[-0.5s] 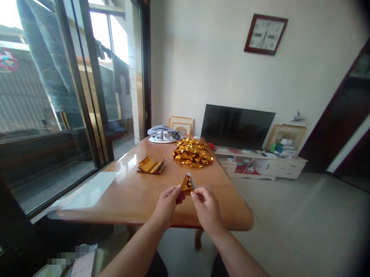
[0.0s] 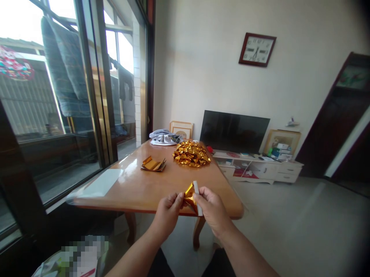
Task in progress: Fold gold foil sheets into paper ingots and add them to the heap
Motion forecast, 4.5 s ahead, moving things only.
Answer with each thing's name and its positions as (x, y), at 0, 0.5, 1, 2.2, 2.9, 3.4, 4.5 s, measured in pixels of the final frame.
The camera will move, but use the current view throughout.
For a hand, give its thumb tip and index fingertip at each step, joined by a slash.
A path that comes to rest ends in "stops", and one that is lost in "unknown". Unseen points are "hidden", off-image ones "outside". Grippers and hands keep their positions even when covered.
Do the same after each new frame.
gold foil sheet: (191, 198) (191, 209) (193, 215) (194, 204) (189, 199) (190, 198) (192, 195)
left hand: (185, 194)/(186, 205) (189, 202)/(186, 211) (188, 203)/(185, 213) (186, 197)/(183, 207) (185, 191)/(182, 201) (188, 191)/(189, 191) (188, 199)/(188, 202)
right hand: (194, 194)/(193, 197) (197, 201)/(193, 203) (206, 200)/(205, 205) (191, 201)/(186, 200) (203, 198)/(201, 188) (199, 198)/(193, 194) (199, 200)/(197, 202)

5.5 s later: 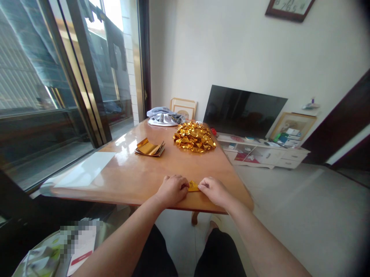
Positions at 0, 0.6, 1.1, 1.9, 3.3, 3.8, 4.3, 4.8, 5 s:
gold foil sheet: (193, 187) (194, 187) (195, 186) (195, 186) (194, 187) (197, 179) (200, 184) (199, 197) (200, 202)
left hand: (187, 188)/(188, 189) (187, 189)/(190, 188) (189, 190)/(194, 190) (185, 190)/(191, 191) (182, 188)/(187, 186) (192, 183)/(192, 176) (197, 186)/(201, 183) (199, 195)/(207, 197) (204, 206)/(210, 205)
right hand: (201, 186)/(201, 189) (200, 186)/(202, 189) (202, 186)/(204, 188) (206, 188)/(200, 184) (207, 187)/(207, 190) (210, 184)/(214, 185) (210, 185)/(214, 173) (204, 200)/(202, 186) (212, 195)/(204, 194)

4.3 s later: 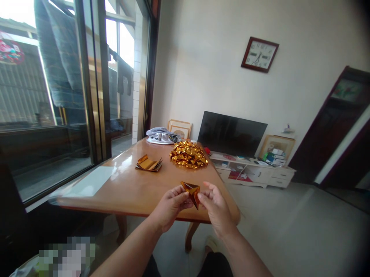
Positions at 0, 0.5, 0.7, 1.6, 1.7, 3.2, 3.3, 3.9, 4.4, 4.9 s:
gold foil sheet: (193, 193) (192, 202) (192, 206) (188, 214) (188, 215) (192, 172) (191, 172) (187, 173) (188, 173) (189, 175)
left hand: (190, 194)/(194, 192) (191, 199)/(198, 202) (195, 206)/(199, 208) (191, 206)/(189, 214) (191, 207)/(187, 216) (189, 168)/(188, 171) (190, 169)/(188, 171) (188, 170)/(186, 172) (186, 167)/(187, 171) (186, 167)/(184, 171)
right hand: (201, 193)/(204, 184) (195, 205)/(194, 195) (201, 199)/(196, 201) (194, 207)/(193, 207) (195, 206)/(194, 208) (201, 168)/(198, 173) (202, 166)/(200, 167) (187, 168)/(184, 172) (189, 169)/(187, 174) (189, 169)/(189, 175)

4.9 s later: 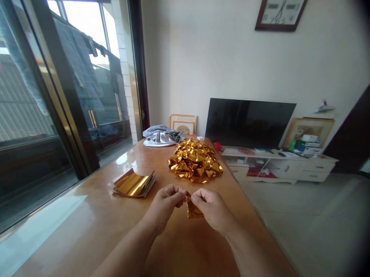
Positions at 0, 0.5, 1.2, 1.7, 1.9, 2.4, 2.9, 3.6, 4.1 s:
gold foil sheet: (193, 207) (192, 209) (190, 203) (188, 203) (188, 202) (187, 202) (186, 204) (189, 206) (189, 208)
left hand: (187, 192)/(185, 199) (188, 194)/(186, 200) (188, 195)/(187, 198) (189, 194)/(188, 197) (189, 193)/(188, 197) (189, 193)/(187, 198) (189, 192)/(185, 198) (184, 191)/(186, 191) (188, 195)/(188, 197)
right hand: (192, 196)/(194, 204) (191, 197)/(192, 205) (192, 195)/(192, 201) (190, 196)/(189, 202) (191, 196)/(190, 202) (190, 196)/(188, 201) (189, 197)/(187, 202) (191, 195)/(190, 202) (191, 196)/(190, 203)

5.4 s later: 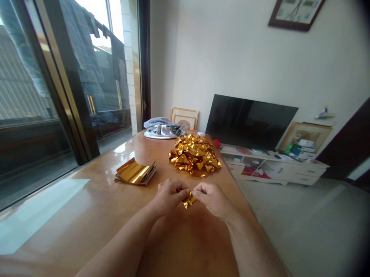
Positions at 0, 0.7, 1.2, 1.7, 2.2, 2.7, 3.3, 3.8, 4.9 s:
gold foil sheet: (189, 200) (189, 200) (188, 192) (189, 189) (190, 189) (190, 189) (191, 191) (191, 192) (192, 196)
right hand: (194, 192)/(196, 197) (196, 188)/(197, 195) (200, 181)/(198, 185) (194, 184)/(193, 183) (196, 182)/(195, 183) (195, 183)/(195, 185) (197, 181)/(197, 184) (200, 180)/(198, 183) (199, 181)/(199, 188)

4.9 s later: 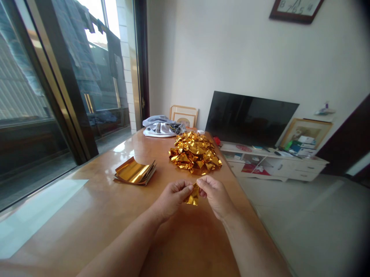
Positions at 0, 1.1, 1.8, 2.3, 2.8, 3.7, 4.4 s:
gold foil sheet: (193, 195) (193, 186) (189, 181) (191, 180) (190, 180) stops
left hand: (195, 187)/(195, 194) (188, 190)/(192, 187) (183, 182)/(186, 181) (185, 183)/(187, 179) (183, 182)/(185, 180) (183, 182)/(184, 175) (183, 183)/(186, 176)
right hand: (200, 180)/(200, 187) (206, 179)/(206, 179) (196, 187)/(198, 183) (199, 184)/(196, 182) (197, 185)/(193, 182) (197, 184)/(194, 176) (197, 185)/(193, 176)

